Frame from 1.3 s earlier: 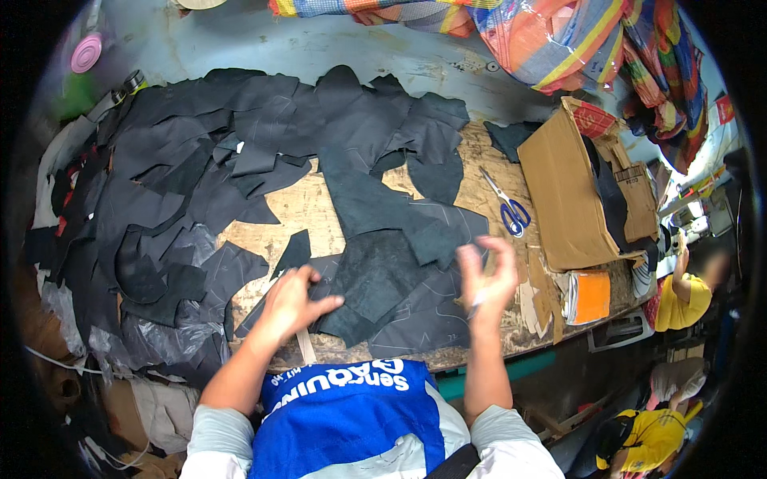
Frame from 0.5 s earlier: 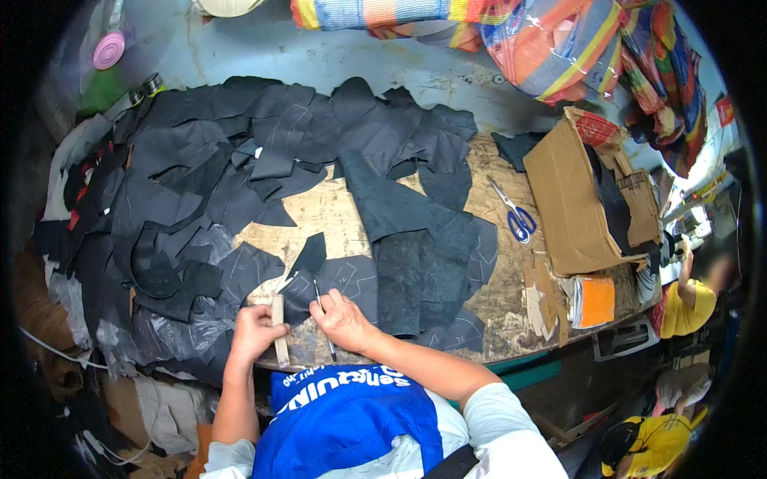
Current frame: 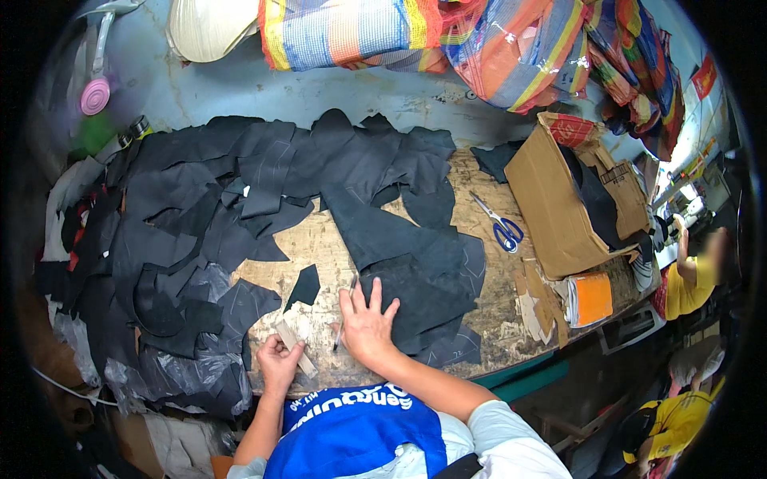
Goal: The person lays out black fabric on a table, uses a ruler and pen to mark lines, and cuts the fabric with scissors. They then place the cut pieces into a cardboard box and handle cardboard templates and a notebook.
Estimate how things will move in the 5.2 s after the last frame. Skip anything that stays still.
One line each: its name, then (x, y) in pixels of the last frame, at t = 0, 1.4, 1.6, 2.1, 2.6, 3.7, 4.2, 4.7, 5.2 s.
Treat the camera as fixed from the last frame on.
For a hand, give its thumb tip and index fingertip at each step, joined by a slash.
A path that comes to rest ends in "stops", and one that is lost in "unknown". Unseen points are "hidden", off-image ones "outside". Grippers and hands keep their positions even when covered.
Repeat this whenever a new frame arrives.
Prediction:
pen: (340, 331) hidden hidden hidden hidden hidden hidden (367, 352) (481, 325)
cardboard ruler strip: (295, 347) (293, 354) (293, 354) (291, 352) (332, 330) (348, 305) (401, 295) stops
bunch of cardboard templates: (538, 305) (538, 305) (538, 305) (537, 301) (440, 292) (389, 300) (437, 291) stops
orange notebook: (588, 299) (588, 299) (588, 299) (588, 299) (588, 299) (595, 290) (574, 314) (345, 329) (308, 354)
large black fabric sheets: (407, 269) (632, 169) (591, 195) stops
left hand: (299, 344)/(292, 337) (299, 349)/(293, 343) (297, 349)/(290, 342) (295, 349)/(288, 342) (337, 328)/(328, 313) (414, 348)/(394, 298) (405, 314)/(383, 278) (318, 289)/(307, 259) (234, 323)/(249, 327)
right hand: (342, 318)/(352, 287) (646, 137)/(646, 122) (603, 146)/(615, 137) (537, 298)/(554, 292) (428, 302)/(464, 279) (607, 288)/(601, 292) (589, 318)/(592, 316) (354, 339)/(360, 312) (457, 319)/(473, 308)

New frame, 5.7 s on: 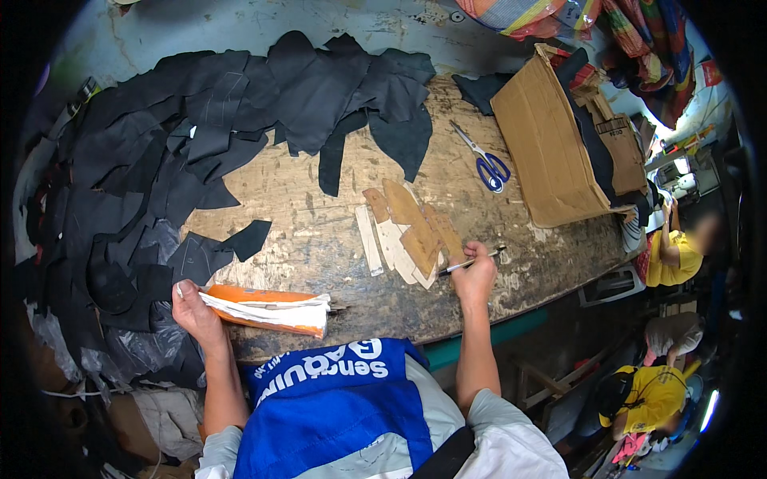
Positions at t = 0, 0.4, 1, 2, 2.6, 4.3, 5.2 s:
pen: (472, 261) (479, 254) (442, 242) (450, 249) (465, 253) (430, 262) (395, 271)
bunch of cardboard templates: (410, 234) (410, 234) (407, 230) (407, 229) (408, 233) (392, 246) (392, 237)
curved brown cardboard template: (452, 243) (452, 237) (479, 222) stops
orange notebook: (266, 309) (274, 299) (278, 284) stops
left hand: (181, 280)/(197, 293) (197, 263)/(207, 276) (223, 261)/(203, 254) (219, 269)/(199, 258) (217, 271)/(192, 261) (216, 273)/(190, 263) unknown
right hand: (454, 260)/(468, 247) (454, 250)/(469, 232) (416, 247)/(441, 223) (423, 245)/(446, 225) (443, 244)/(463, 237) (405, 257)/(429, 233) (374, 275)/(387, 252)

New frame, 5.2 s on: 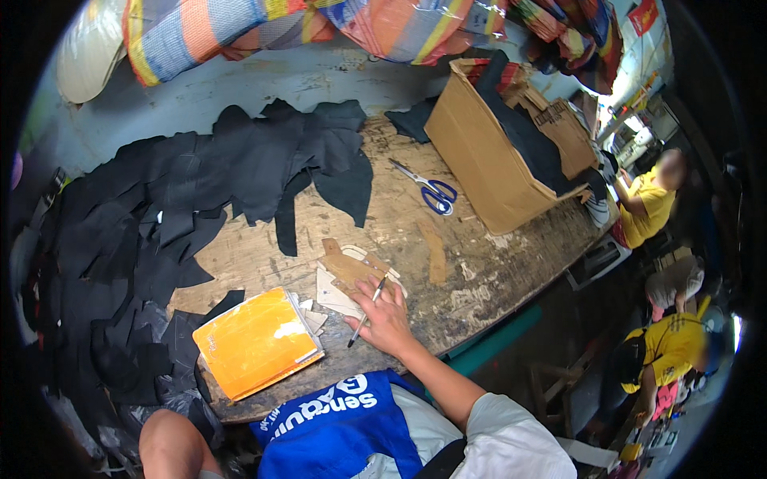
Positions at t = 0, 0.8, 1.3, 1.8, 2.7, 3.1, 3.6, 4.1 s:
pen: (367, 311) (362, 294) (364, 286) (371, 286) (372, 286) (371, 285) (447, 235) (497, 239)
bunch of cardboard templates: (357, 281) (356, 263) (354, 252) (358, 253) (357, 254) (356, 253) (361, 264) (361, 264)
cardboard box: (509, 141) (509, 141) (509, 141) (509, 141) (509, 141) (509, 141) (509, 141) (506, 159)
right hand: (348, 319)/(355, 296) (345, 299)/(353, 278) (346, 290)/(354, 267) (352, 293)/(361, 271) (352, 291)/(361, 272) (351, 291)/(360, 271) (418, 234)/(443, 211) (485, 222)/(499, 228)

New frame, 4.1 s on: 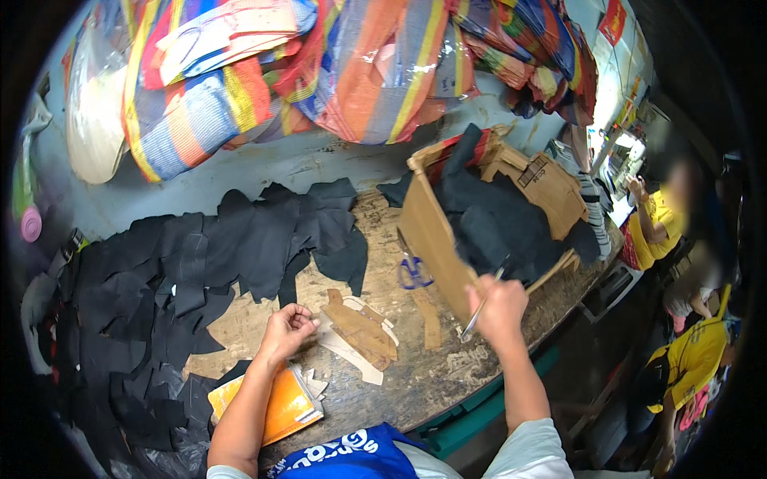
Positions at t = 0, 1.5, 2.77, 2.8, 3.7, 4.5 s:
pen: (482, 304) hidden (199, 428) (199, 423) (400, 212) hidden
cardboard box: (489, 222) (530, 244) stops
large black fabric sheets: (497, 222) (475, 242) (389, 321) (391, 320) (296, 293) (296, 293)
black fabric piece with oval outlines: hidden hidden hidden hidden (497, 245) (479, 263)
left hand: (318, 322)/(310, 317) (320, 383)/(304, 369) (229, 321)/(261, 299) (229, 322)/(258, 301) (276, 258)/(268, 233) (218, 258)/(192, 242)
right hand: (468, 289)/(483, 294) (503, 250)/(524, 251) (227, 444)/(222, 433) (224, 442)/(222, 433) (392, 213)/(404, 199) (494, 244)/(516, 231)

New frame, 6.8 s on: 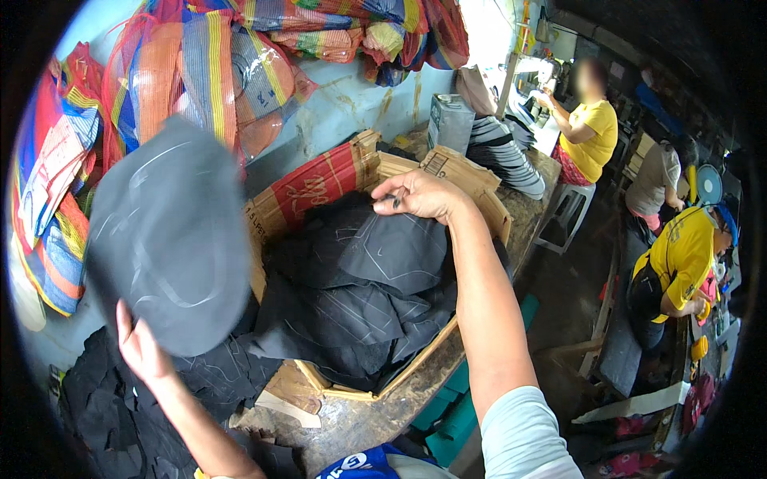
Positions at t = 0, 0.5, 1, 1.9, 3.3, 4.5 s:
pen: (394, 200) (416, 179) (336, 240) hidden (377, 248) (375, 306)
small black fabric piece with strip outlines: hidden hidden (354, 303) (354, 303) (359, 284) (218, 399)
black fabric piece with oval outlines: (170, 239) (195, 361) (195, 361) (195, 361) (195, 361) hidden
black fabric piece with angular outlines: (393, 251) (342, 229) (148, 403) (294, 399) (293, 428) hidden
left hand: (134, 314)/(134, 294) (149, 406)/(142, 387) (158, 398)/(163, 376) (292, 399)/(269, 348) (283, 408)/(269, 366) (207, 385)/(180, 359)
right hand: (373, 207)/(373, 198) (351, 188)/(321, 126) (324, 281)/(319, 227) (366, 201)/(372, 208) (360, 258)/(336, 242) (383, 316)/(380, 288)

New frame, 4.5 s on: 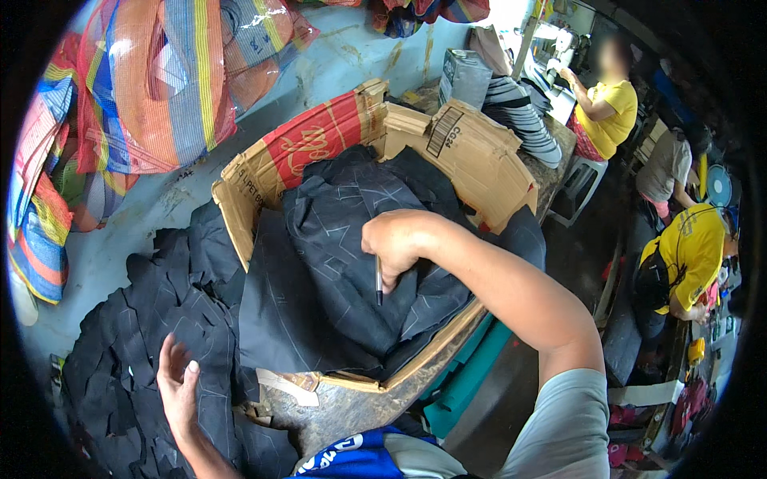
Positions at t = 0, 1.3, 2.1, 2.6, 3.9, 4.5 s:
pen: (379, 275) (334, 181) (303, 225) (272, 261) (319, 195) hidden
long V-shaped black fabric piece: (354, 257) (255, 304) (214, 331) (204, 353) (216, 350) hidden
left hand: (197, 364)/(170, 336) (156, 330)/(163, 308) (123, 359)/(123, 337) (121, 379)/(122, 355) (173, 357)/(161, 335) (293, 321)/(268, 339)
right hand: (388, 287)/(385, 255) (312, 188)/(313, 161) (258, 220)/(267, 185) (233, 255)/(254, 231) (289, 186)/(307, 189) (407, 219)/(438, 204)

